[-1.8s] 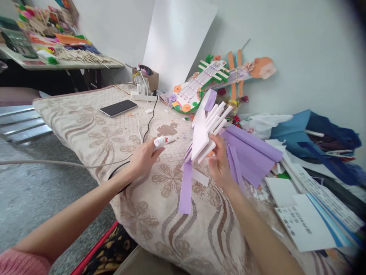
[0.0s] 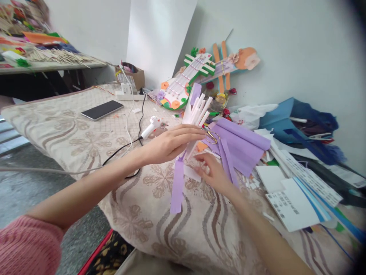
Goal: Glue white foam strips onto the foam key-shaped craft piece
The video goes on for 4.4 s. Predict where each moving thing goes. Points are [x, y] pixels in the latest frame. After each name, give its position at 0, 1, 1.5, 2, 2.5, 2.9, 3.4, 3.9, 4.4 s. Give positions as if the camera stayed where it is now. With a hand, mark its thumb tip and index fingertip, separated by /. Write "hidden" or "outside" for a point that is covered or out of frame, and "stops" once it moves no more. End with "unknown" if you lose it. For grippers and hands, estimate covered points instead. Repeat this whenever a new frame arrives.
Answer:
short white foam strip: [192, 173] [189, 170] [189, 168] [189, 166] [187, 164] [186, 165] [186, 162] stops
left hand: [190, 144]/[210, 141] [192, 144]/[212, 142] [191, 145]/[212, 142] [192, 145]/[211, 142] [185, 147]/[212, 141] [179, 159]/[212, 146] [180, 156]/[211, 144] [187, 157]/[197, 156] [193, 159]/[192, 160]
right hand: [193, 167]/[194, 159] [190, 174]/[185, 171] [189, 170]/[185, 168] [187, 167]/[186, 167] [186, 165]/[186, 168] stops

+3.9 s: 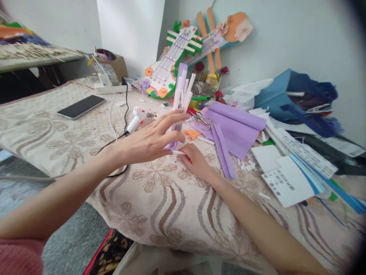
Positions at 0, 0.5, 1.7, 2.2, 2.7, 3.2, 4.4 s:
short white foam strip: [177, 153] [177, 151] [178, 149] [180, 150] [185, 148] [186, 147] [187, 143]
left hand: [173, 148]/[183, 145] [180, 149]/[179, 150] [172, 144]/[188, 134] [171, 142]/[192, 131] stops
right hand: [179, 154]/[179, 158] [178, 155]/[177, 157] [180, 151]/[180, 154] [182, 152]/[185, 156] [184, 149]/[189, 153] [184, 147]/[186, 149] [187, 143]/[187, 145]

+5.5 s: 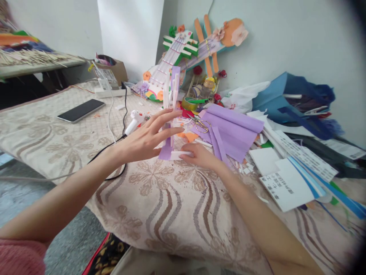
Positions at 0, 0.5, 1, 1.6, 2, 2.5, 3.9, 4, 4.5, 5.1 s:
short white foam strip: [181, 155] [177, 163] stops
left hand: [165, 141]/[184, 133] [172, 143]/[180, 123] [173, 144]/[179, 123] [175, 145]/[181, 124] unknown
right hand: [179, 156]/[186, 160] [179, 163]/[183, 165] [179, 149]/[178, 151] [176, 150]/[174, 151] [176, 151]/[174, 152] [176, 149]/[175, 151] [176, 152]/[177, 141] [177, 151]/[177, 141] [176, 149]/[179, 138] [175, 148]/[177, 136]

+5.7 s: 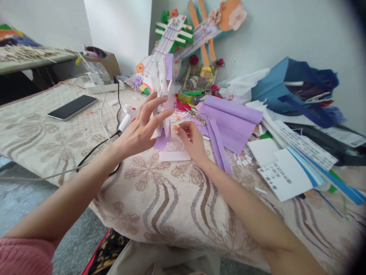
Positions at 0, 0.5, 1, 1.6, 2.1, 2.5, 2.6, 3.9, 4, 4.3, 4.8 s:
white foam craft piece with purple paper strip: [164, 102] [163, 102] [162, 100] [160, 99] [159, 100] [159, 98] [160, 99] [157, 99] stops
short white foam strip: [174, 156] [174, 156] [174, 156] [174, 156] [172, 157] [173, 150] [171, 149] [171, 144] stops
left hand: [170, 138]/[175, 112] [166, 134]/[175, 112] [164, 137]/[174, 114] [163, 137]/[173, 115] [162, 136]/[172, 115] [164, 137]/[172, 115] [164, 137]/[173, 115] [157, 151]/[151, 105] [151, 151]/[148, 104] [163, 120]/[151, 88] [165, 119]/[158, 90]
right hand: [180, 130]/[179, 129] [186, 138]/[187, 147] [187, 144]/[188, 154] [185, 147]/[184, 147] [180, 153]/[176, 143] [176, 156]/[173, 143] [175, 153]/[172, 146] [177, 147]/[170, 141] stops

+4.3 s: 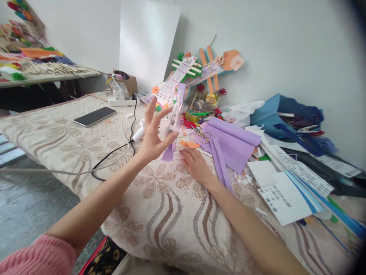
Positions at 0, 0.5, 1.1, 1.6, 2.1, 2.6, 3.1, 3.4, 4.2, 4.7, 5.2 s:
left hand: [178, 136]/[173, 112] [178, 135]/[176, 113] [178, 124]/[166, 95] [185, 128]/[175, 96] [185, 130]/[180, 97] [182, 131]/[179, 98] [181, 130]/[181, 95] [182, 130]/[181, 94] [183, 131]/[183, 97] [184, 131]/[182, 95] [183, 131]/[185, 99]

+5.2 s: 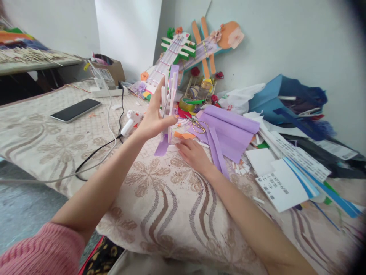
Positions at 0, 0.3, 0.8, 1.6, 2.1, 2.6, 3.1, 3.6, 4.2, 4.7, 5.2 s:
white foam craft piece with purple paper strip: [169, 106] [169, 106] [169, 106] [169, 106] [169, 106] [166, 88] [171, 84] [176, 95] [175, 95] [169, 100] [164, 104]
short white foam strip: [173, 147] [174, 147] [177, 147] [177, 147] [180, 144] [195, 140] [182, 147] [187, 135] [183, 137] [183, 137] [166, 156]
left hand: [174, 122]/[174, 82] [175, 121]/[170, 79] [174, 121]/[171, 79] [178, 121]/[173, 78] [175, 120]/[172, 78] [177, 91]/[179, 55] [188, 75]/[187, 49] [197, 85]/[194, 59] [192, 89]/[191, 62] unknown
right hand: [180, 150]/[174, 148] [181, 148]/[175, 144] [186, 149]/[180, 145] [186, 149]/[180, 145] [189, 148]/[184, 141] [196, 147]/[198, 137] [190, 152]/[183, 141] [193, 141]/[188, 128] [190, 143]/[184, 130] [188, 144]/[182, 129] [176, 158]/[170, 150]

